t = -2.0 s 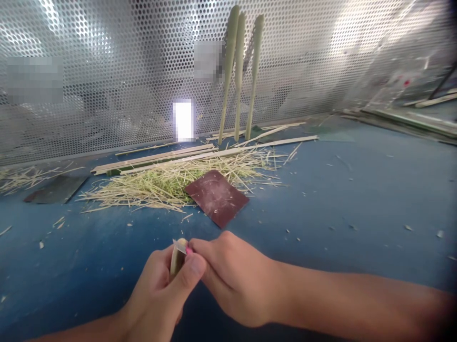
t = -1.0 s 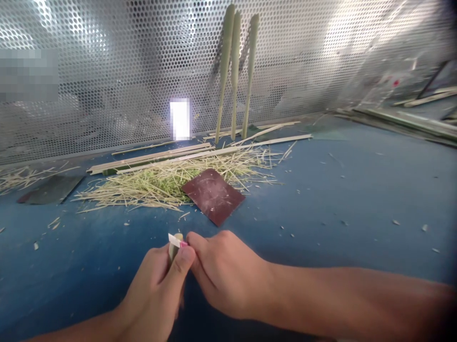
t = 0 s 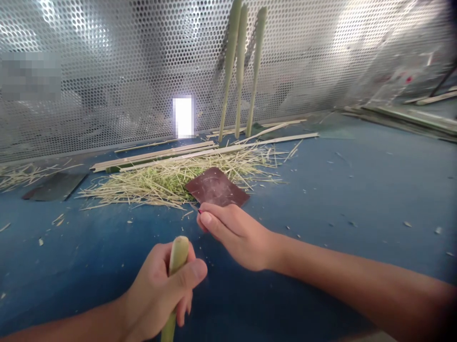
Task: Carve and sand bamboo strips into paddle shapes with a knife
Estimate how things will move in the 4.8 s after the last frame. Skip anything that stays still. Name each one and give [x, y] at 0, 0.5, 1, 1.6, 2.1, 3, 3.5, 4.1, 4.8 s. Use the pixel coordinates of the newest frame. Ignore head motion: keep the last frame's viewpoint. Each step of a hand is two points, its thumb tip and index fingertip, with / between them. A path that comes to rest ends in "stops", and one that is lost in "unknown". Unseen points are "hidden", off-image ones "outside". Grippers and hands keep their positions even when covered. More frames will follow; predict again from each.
carved bamboo paddle strip: [175, 280] [175, 284] [174, 268] [177, 258] [175, 261] [176, 252] [165, 288] [174, 263] [175, 261]
small pink-handled knife: [200, 211] [199, 209] [188, 246] [187, 245] [188, 246] [186, 236] [206, 191] [189, 238] [186, 241]
left hand: [205, 255]/[190, 280] [213, 267]/[189, 282] [200, 254]/[182, 293] [199, 244]/[184, 297] [195, 245]/[185, 291] [198, 238]/[184, 283] [191, 227]/[177, 285] [201, 240]/[189, 266] [199, 242]/[183, 282]
right hand: [198, 210]/[208, 232] [197, 208]/[209, 222] [192, 256]/[202, 263] [196, 257]/[200, 259] [194, 254]/[205, 263] [196, 250]/[200, 251] [203, 199]/[211, 209] [194, 245]/[202, 254] [187, 249]/[195, 256]

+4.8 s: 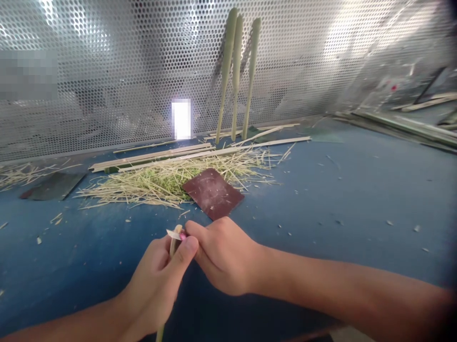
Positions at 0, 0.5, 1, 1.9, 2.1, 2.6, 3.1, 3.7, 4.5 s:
carved bamboo paddle strip: [172, 255] [171, 255] [171, 264] [172, 259] [174, 282] [173, 281] stops
small pink-handled knife: [183, 237] [188, 208] [183, 247] [202, 202] [203, 193] [196, 214] [197, 208] [195, 207] [192, 221]
left hand: [195, 236]/[179, 275] [184, 237]/[179, 288] [194, 247]/[179, 298] [194, 242]/[182, 286] [213, 255]/[185, 274] [205, 248]/[185, 280] [203, 253]/[187, 272] [205, 249]/[188, 278] [195, 237]/[177, 296]
right hand: [184, 244]/[191, 250] [189, 211]/[197, 225] [187, 254]/[197, 260] [202, 205]/[211, 218] [204, 192]/[213, 208] [194, 216]/[210, 228] [197, 207]/[207, 221] [199, 207]/[202, 217] [196, 223]/[200, 233]

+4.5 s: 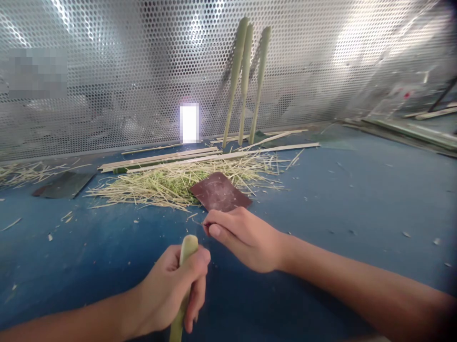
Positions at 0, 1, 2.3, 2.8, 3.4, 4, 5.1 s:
carved bamboo paddle strip: [183, 285] [184, 287] [172, 284] [169, 282] [160, 290] [160, 283] [161, 279]
small pink-handled knife: [204, 225] [211, 209] [196, 243] [191, 242] [181, 233] [186, 230] [183, 233]
left hand: [208, 241]/[190, 300] [229, 300]/[200, 275] [211, 253]/[186, 281] [201, 247]/[191, 263] [191, 230]/[178, 259] [186, 235]/[184, 256] [193, 236]/[182, 261]
right hand: [209, 227]/[211, 237] [213, 203]/[220, 221] [196, 244]/[202, 249] [190, 238]/[201, 246] [176, 206]/[199, 234] [180, 231]/[193, 238] [181, 233]/[196, 242]

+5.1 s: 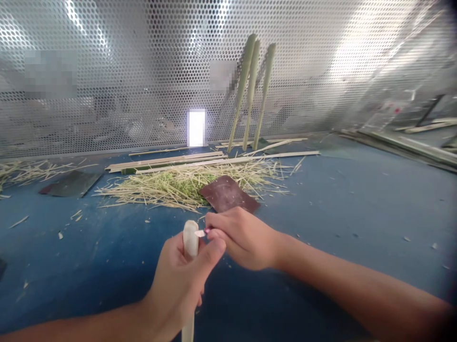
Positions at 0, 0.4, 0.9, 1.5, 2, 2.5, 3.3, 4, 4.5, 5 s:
small pink-handled knife: [207, 232] [203, 228] [225, 195] [205, 225] [217, 205] [208, 229] [208, 230] [218, 197] [208, 229] [209, 232]
left hand: [222, 234]/[205, 260] [220, 225]/[199, 265] [214, 223]/[197, 271] [219, 221]/[202, 256] [224, 231]/[202, 267] [225, 228]/[204, 260] [222, 228]/[205, 258] [218, 224]/[198, 260] [224, 229]/[201, 276] [227, 229]/[203, 280]
right hand: [206, 232]/[219, 241] [205, 229]/[216, 239] [224, 188]/[235, 209] [206, 225]/[224, 239] [216, 204]/[232, 222] [210, 225]/[225, 239] [212, 226]/[224, 237] [218, 195]/[231, 216] [209, 228]/[224, 240] [208, 233]/[223, 244]

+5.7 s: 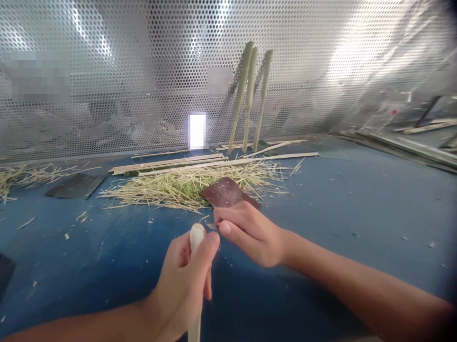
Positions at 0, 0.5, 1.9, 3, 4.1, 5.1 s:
carved bamboo paddle strip: [196, 277] [200, 277] [203, 260] [199, 279] [197, 278] [199, 268]
small pink-handled knife: [218, 227] [214, 240] [215, 243] [214, 196] [210, 232] [209, 230]
left hand: [212, 228]/[203, 275] [224, 234]/[211, 272] [232, 237]/[217, 273] [226, 248]/[212, 267] [226, 231]/[207, 273] [218, 232]/[207, 263]
right hand: [218, 225]/[231, 238] [213, 235]/[230, 244] [215, 241]/[232, 247] [215, 194]/[228, 210] [212, 233]/[228, 244] [214, 233]/[227, 246]

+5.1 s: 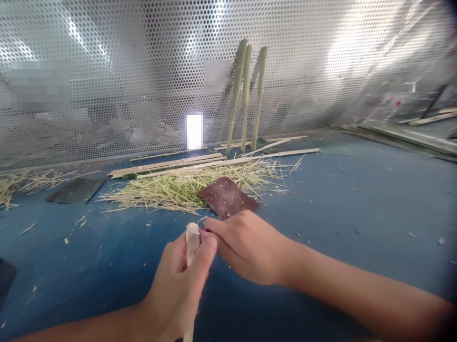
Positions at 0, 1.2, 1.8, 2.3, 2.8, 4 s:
carved bamboo paddle strip: [191, 271] [189, 275] [192, 281] [197, 272] [212, 292] [192, 275]
small pink-handled knife: [203, 232] [203, 234] [208, 222] [210, 237] [210, 202] [211, 221]
left hand: [211, 233]/[201, 265] [215, 231]/[200, 261] [218, 240]/[205, 271] [220, 247]/[215, 282] [246, 278]/[212, 312] [221, 238]/[203, 272]
right hand: [207, 234]/[221, 248] [206, 236]/[223, 246] [207, 227]/[223, 240] [211, 241]/[226, 251] [210, 205]/[227, 219] [213, 226]/[219, 234]

